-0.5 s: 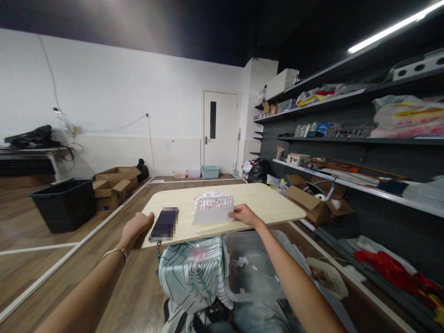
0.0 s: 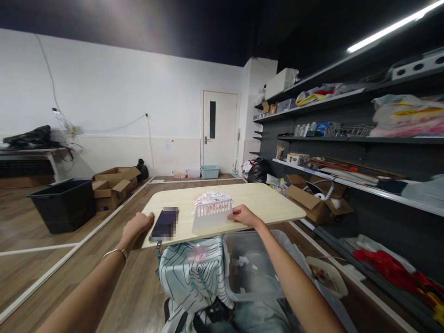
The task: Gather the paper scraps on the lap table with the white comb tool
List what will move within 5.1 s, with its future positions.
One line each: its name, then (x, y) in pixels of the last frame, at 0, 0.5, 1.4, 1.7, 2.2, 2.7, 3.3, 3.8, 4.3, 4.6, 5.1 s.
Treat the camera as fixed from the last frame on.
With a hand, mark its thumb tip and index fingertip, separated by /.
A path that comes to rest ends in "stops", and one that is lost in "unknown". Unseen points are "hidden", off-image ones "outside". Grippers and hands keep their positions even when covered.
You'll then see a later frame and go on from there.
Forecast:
white plastic comb tool: (212, 215) (212, 213) (212, 217) (215, 207) (224, 201) (224, 199) (224, 200) (222, 203) (219, 205) stops
right hand: (226, 218)/(229, 221) (225, 216)/(228, 218) (227, 220)/(232, 222) (229, 211)/(229, 213) (235, 199)/(235, 202) (235, 198)/(236, 203) (236, 198)/(235, 202) (234, 200)/(234, 204) (232, 203)/(232, 206) stops

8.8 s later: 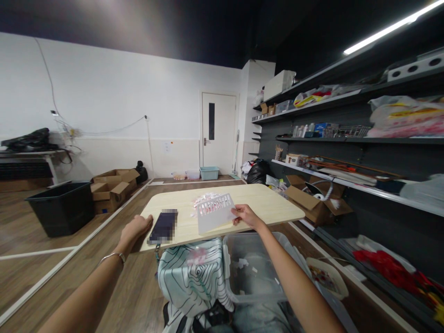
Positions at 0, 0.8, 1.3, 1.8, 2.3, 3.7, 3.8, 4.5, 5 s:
white plastic comb tool: (216, 213) (215, 213) (215, 214) (216, 214) (215, 211) (214, 213) (214, 214) (218, 207) (222, 202)
right hand: (231, 210)/(230, 214) (230, 210)/(230, 214) (230, 211)/(229, 214) (231, 210)/(229, 213) (227, 217)/(226, 215) (227, 217)/(228, 219) (227, 217)/(228, 219) (230, 211)/(228, 209) (233, 205)/(231, 204)

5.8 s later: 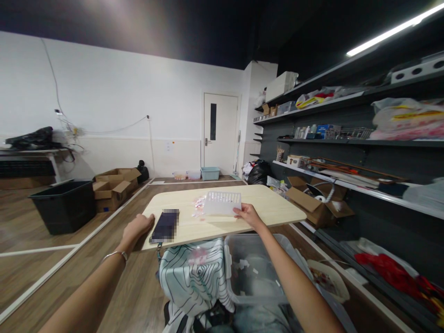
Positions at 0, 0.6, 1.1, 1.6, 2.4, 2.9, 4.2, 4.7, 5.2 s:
white plastic comb tool: (223, 204) (219, 209) (218, 210) (218, 211) (219, 208) (218, 211) (216, 214) (215, 219) (215, 220)
right hand: (232, 210)/(230, 207) (230, 213)/(229, 213) (230, 215)/(230, 215) (229, 215)/(229, 215) (230, 214)/(229, 213) (230, 215)/(229, 215) (228, 219)/(229, 220) (228, 222)/(229, 223) (229, 223)/(228, 224)

